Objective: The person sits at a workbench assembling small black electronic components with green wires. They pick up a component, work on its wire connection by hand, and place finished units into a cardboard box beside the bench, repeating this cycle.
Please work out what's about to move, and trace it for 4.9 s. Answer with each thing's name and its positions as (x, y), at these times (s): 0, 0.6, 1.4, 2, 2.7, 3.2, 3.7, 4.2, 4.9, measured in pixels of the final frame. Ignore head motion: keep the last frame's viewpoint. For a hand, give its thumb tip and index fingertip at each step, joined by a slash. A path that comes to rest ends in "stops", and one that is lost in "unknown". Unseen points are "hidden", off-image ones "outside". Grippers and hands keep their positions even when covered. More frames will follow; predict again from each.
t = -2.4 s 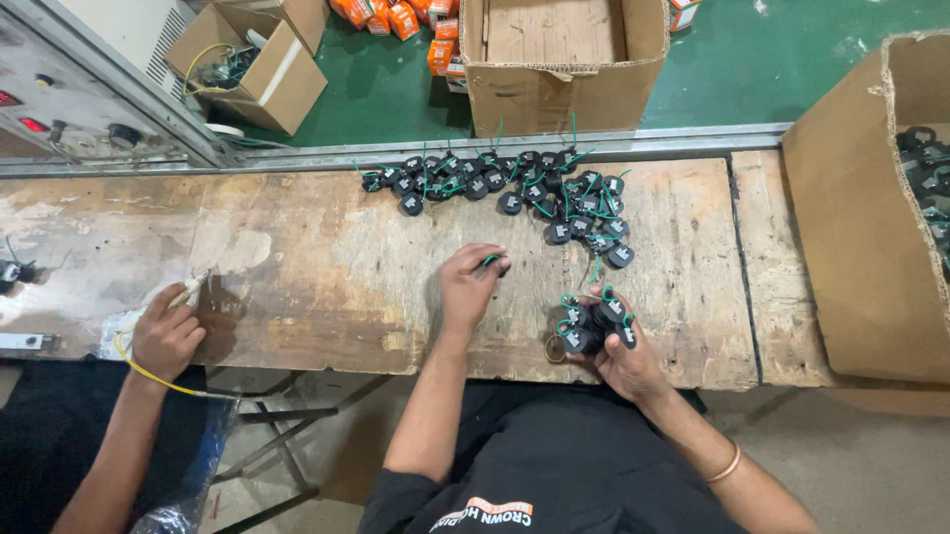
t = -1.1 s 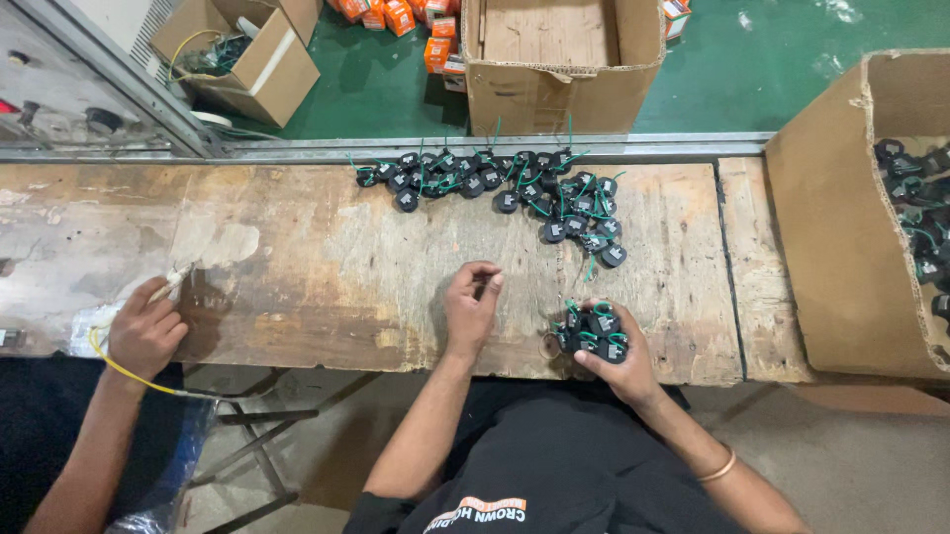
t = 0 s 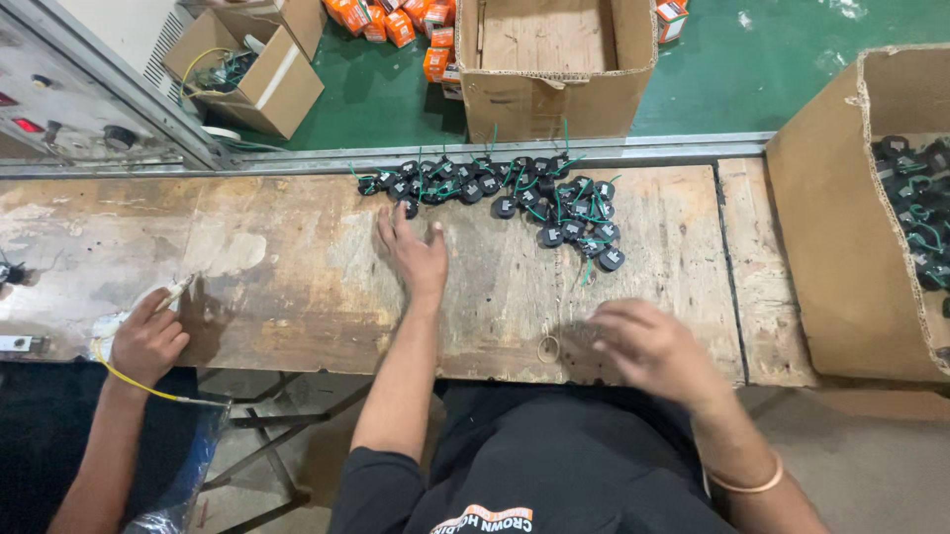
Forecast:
black component with green wire: (407, 208) (505, 284) (558, 339) (559, 340) (565, 328) (568, 336) (554, 348) (558, 354) (564, 349)
black component with green wire: hidden hidden hidden hidden (409, 185) (445, 287) (542, 334) (547, 350) hidden
left hand: (439, 226)/(406, 202) (514, 287)/(509, 273) (549, 336)/(556, 324) (555, 330)/(551, 325) (432, 188)/(413, 162) (461, 288)/(440, 256) (544, 326)/(544, 317) (556, 343)/(544, 333) (472, 263)/(463, 252)
right hand: (608, 348)/(601, 323) (555, 343)/(556, 300) (550, 353)/(552, 338) (551, 349)/(549, 326) (554, 333)/(547, 314) (551, 339)/(548, 328) (550, 356)/(542, 324) (557, 361)/(547, 336) (545, 357)/(539, 342)

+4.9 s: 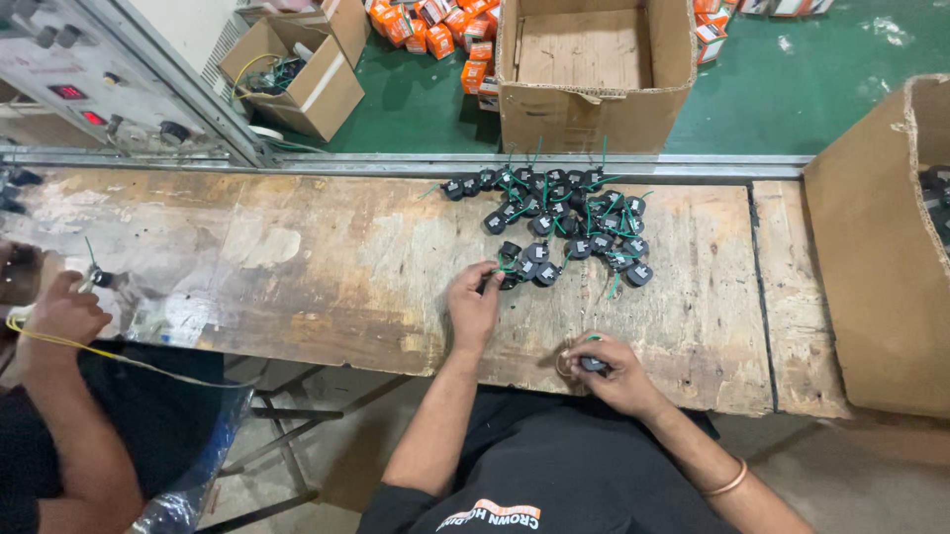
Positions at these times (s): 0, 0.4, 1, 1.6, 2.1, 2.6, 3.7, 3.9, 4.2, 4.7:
black component with green wire: (592, 365) (597, 352) (584, 351) (594, 372) (579, 389) (593, 382) (621, 358) (606, 362) (598, 370) (586, 377)
black component with green wire: (509, 252) (506, 257) (575, 330) (592, 360) (576, 372) hidden hidden hidden hidden hidden
black component with green wire: (496, 280) (497, 284) (497, 284) (497, 284) (497, 284) hidden (599, 353) (587, 364) (580, 373) hidden
left hand: (502, 273)/(494, 262) (497, 259)/(495, 248) (572, 309)/(581, 302) (601, 343)/(605, 333) (591, 378)/(571, 366) (510, 314)/(503, 291) (603, 371)/(604, 355) (597, 373)/(590, 354) (577, 372)/(580, 363) (568, 377)/(565, 370)
right hand: (571, 371)/(566, 356) (581, 356)/(576, 342) (568, 373)/(577, 343) (573, 392)/(579, 356) (567, 408)/(569, 379) (563, 396)/(574, 380) (607, 382)/(597, 352) (605, 398)/(582, 354) (587, 395)/(574, 358) (568, 406)/(565, 359)

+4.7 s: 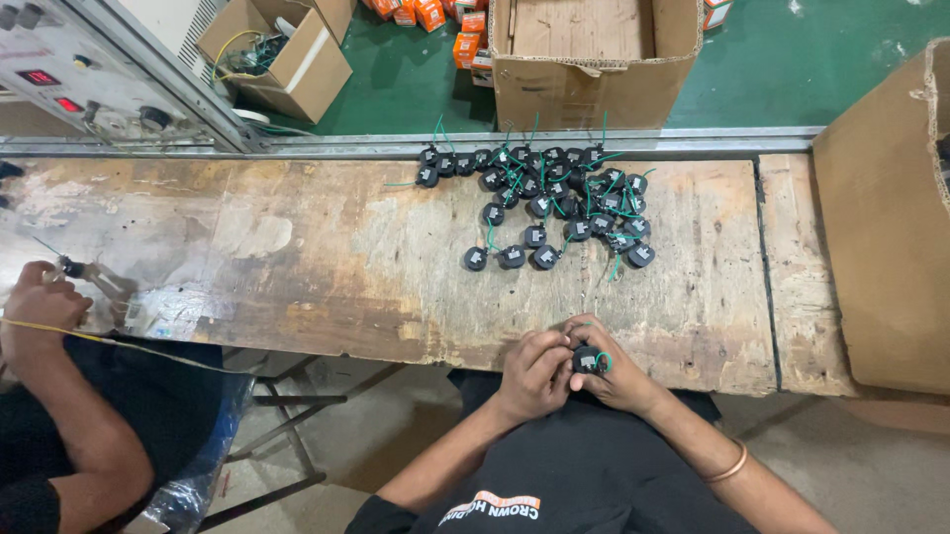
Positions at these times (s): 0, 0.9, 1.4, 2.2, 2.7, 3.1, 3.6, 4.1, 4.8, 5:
black component with green wire: (588, 360) (610, 341) hidden hidden hidden hidden hidden hidden hidden hidden
black component with green wire: (512, 257) (512, 257) (512, 257) (512, 257) (512, 257) (530, 300) (587, 341) hidden hidden hidden
black component with green wire: (475, 260) (475, 260) (472, 277) (586, 351) (591, 347) (603, 332) (602, 348) (594, 340) stops
black component with green wire: hidden hidden hidden hidden hidden hidden hidden hidden (451, 174) (489, 218)
left hand: (569, 360)/(566, 354) (438, 296)/(422, 278) (484, 275)/(473, 257) (576, 352)/(581, 342) (531, 283)/(524, 271) (545, 301)/(546, 292) (576, 335)/(579, 320) (555, 339)/(552, 319) (474, 173)/(463, 141) (510, 225)/(503, 192)
right hand: (570, 390)/(566, 342) (580, 353)/(593, 336) (885, 250)/(918, 233) (573, 370)/(576, 349) (577, 361)/(573, 337) (582, 350)/(585, 310) (583, 361)/(582, 336) (583, 353)/(588, 329) (583, 342)/(574, 331) (583, 347)/(576, 336)

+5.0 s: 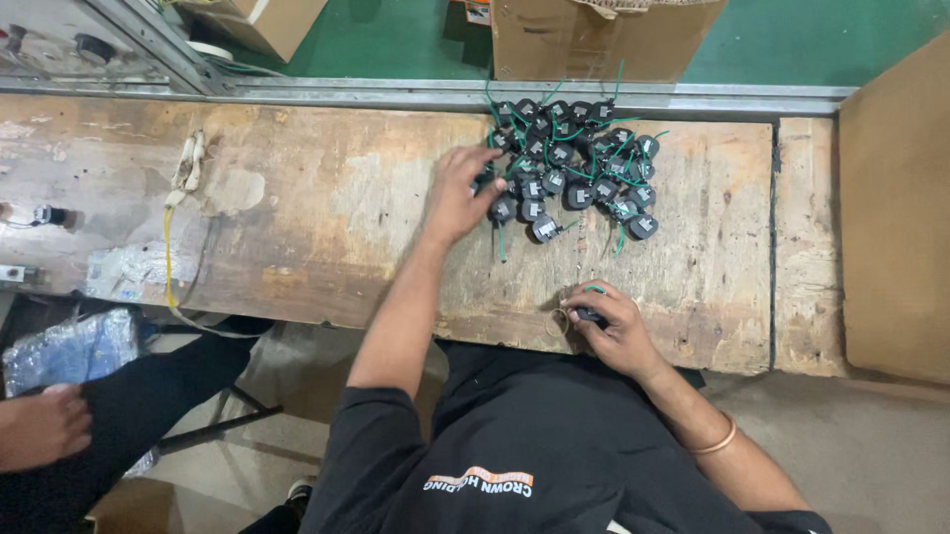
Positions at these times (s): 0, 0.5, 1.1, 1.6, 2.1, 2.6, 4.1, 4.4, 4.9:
black component with green wire: (589, 316) (585, 324) (589, 320) (583, 330) (588, 318) (592, 315) (600, 332) (616, 327) (626, 313)
black component with green wire: (481, 179) (442, 229) (568, 303) (574, 323) (578, 323) hidden (579, 322) (592, 317) (605, 300)
black component with green wire: hidden (476, 247) (476, 247) (476, 247) (476, 247) (476, 247) (476, 247) (476, 247) (501, 242)
left hand: (503, 188)/(497, 152) (442, 227)/(441, 209) (578, 306)/(588, 297) (572, 334)/(566, 316) (585, 332)/(572, 325) (591, 342)/(593, 329) (584, 311)/(568, 303) (518, 271)/(510, 270) (489, 239)/(484, 220)
right hand: (574, 318)/(568, 307) (568, 333)/(568, 319) (579, 340)/(576, 294) (564, 346)/(567, 317) (568, 341)/(571, 322) (566, 352)/(567, 332) (569, 338)/(572, 300) (578, 342)/(581, 307) (603, 323)/(589, 291)

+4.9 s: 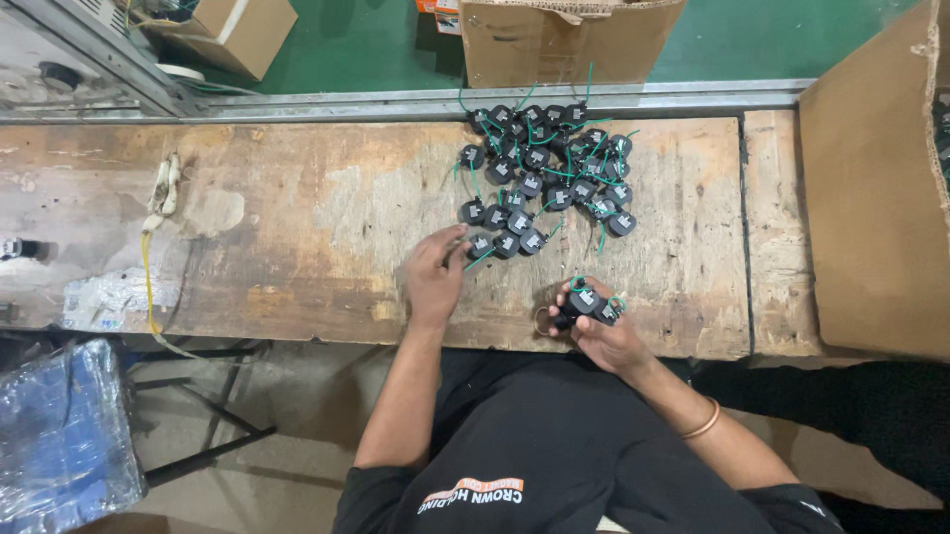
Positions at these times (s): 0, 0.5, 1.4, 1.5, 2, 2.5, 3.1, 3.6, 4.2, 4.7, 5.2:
black component with green wire: (606, 311) (602, 314) (621, 296) (620, 295) (618, 297) (609, 311) (613, 312) (630, 335) hidden hidden hidden
black component with green wire: (585, 300) (585, 296) (603, 279) (601, 280) (601, 282) (592, 296) (595, 300) (609, 313) hidden hidden hidden
black component with green wire: (478, 246) (564, 311) (594, 293) (593, 291) (583, 280) (574, 287) (573, 301) (618, 313) hidden hidden hidden
black component with green wire: (505, 245) (505, 245) (505, 245) (505, 245) (512, 290) (566, 318) (564, 329) (589, 332) hidden hidden hidden
black component with green wire: (472, 212) (472, 212) (472, 212) (472, 212) (472, 212) (472, 212) (472, 212) (472, 212) (472, 212) (483, 220) (534, 308)
left hand: (466, 244)/(460, 225) (546, 287)/(549, 277) (447, 270)/(426, 244) (472, 283)/(460, 248) (494, 280)/(494, 272) (554, 316)/(555, 302) (555, 313)/(547, 300) (473, 256)/(450, 239) (482, 257)/(458, 234) (497, 240)/(478, 208) (533, 291)/(528, 274)
right hand: (583, 323)/(569, 292) (575, 318)/(570, 281) (606, 296)/(587, 273) (607, 296)/(588, 273) (597, 306)/(589, 270) (577, 328)/(580, 291) (582, 328)/(582, 291) (586, 345)/(591, 301) outside (853, 239)/(860, 223) (564, 335)/(560, 284)

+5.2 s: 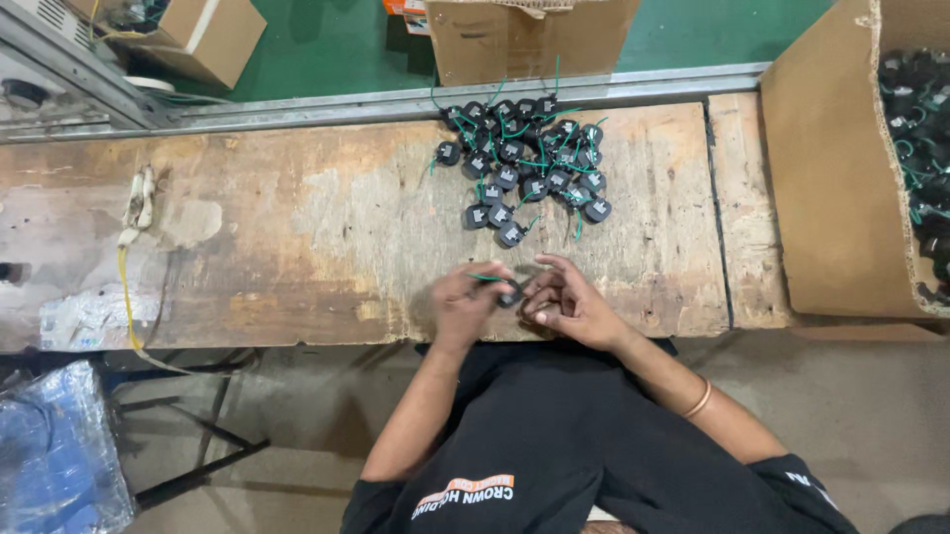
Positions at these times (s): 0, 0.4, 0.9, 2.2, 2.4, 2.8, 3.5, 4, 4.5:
black component with green wire: (508, 294) (544, 306) (551, 309) (550, 306) (548, 308) (558, 292) (554, 305) (577, 304) (564, 308)
black component with green wire: (491, 194) (491, 194) (491, 194) (491, 194) (482, 198) (488, 279) (540, 287) (560, 292) (549, 289)
black component with green wire: (500, 215) (500, 215) (500, 215) (500, 215) (500, 215) (500, 215) (500, 215) (451, 227) (528, 300)
left hand: (506, 278)/(500, 260) (526, 303)/(531, 292) (481, 226)/(468, 216) (488, 258)/(482, 249) (474, 222)/(471, 199) (490, 258)/(488, 247) (541, 274)/(530, 270) (465, 226)/(462, 200) (521, 288)/(521, 279)
right hand: (538, 319)/(532, 270) (536, 320)/(529, 296) (532, 322)/(531, 301) (531, 322)/(532, 300) (536, 323)/(528, 290) (540, 316)/(541, 272) (534, 319)/(545, 287) (539, 309)/(554, 291) (528, 320)/(533, 279)

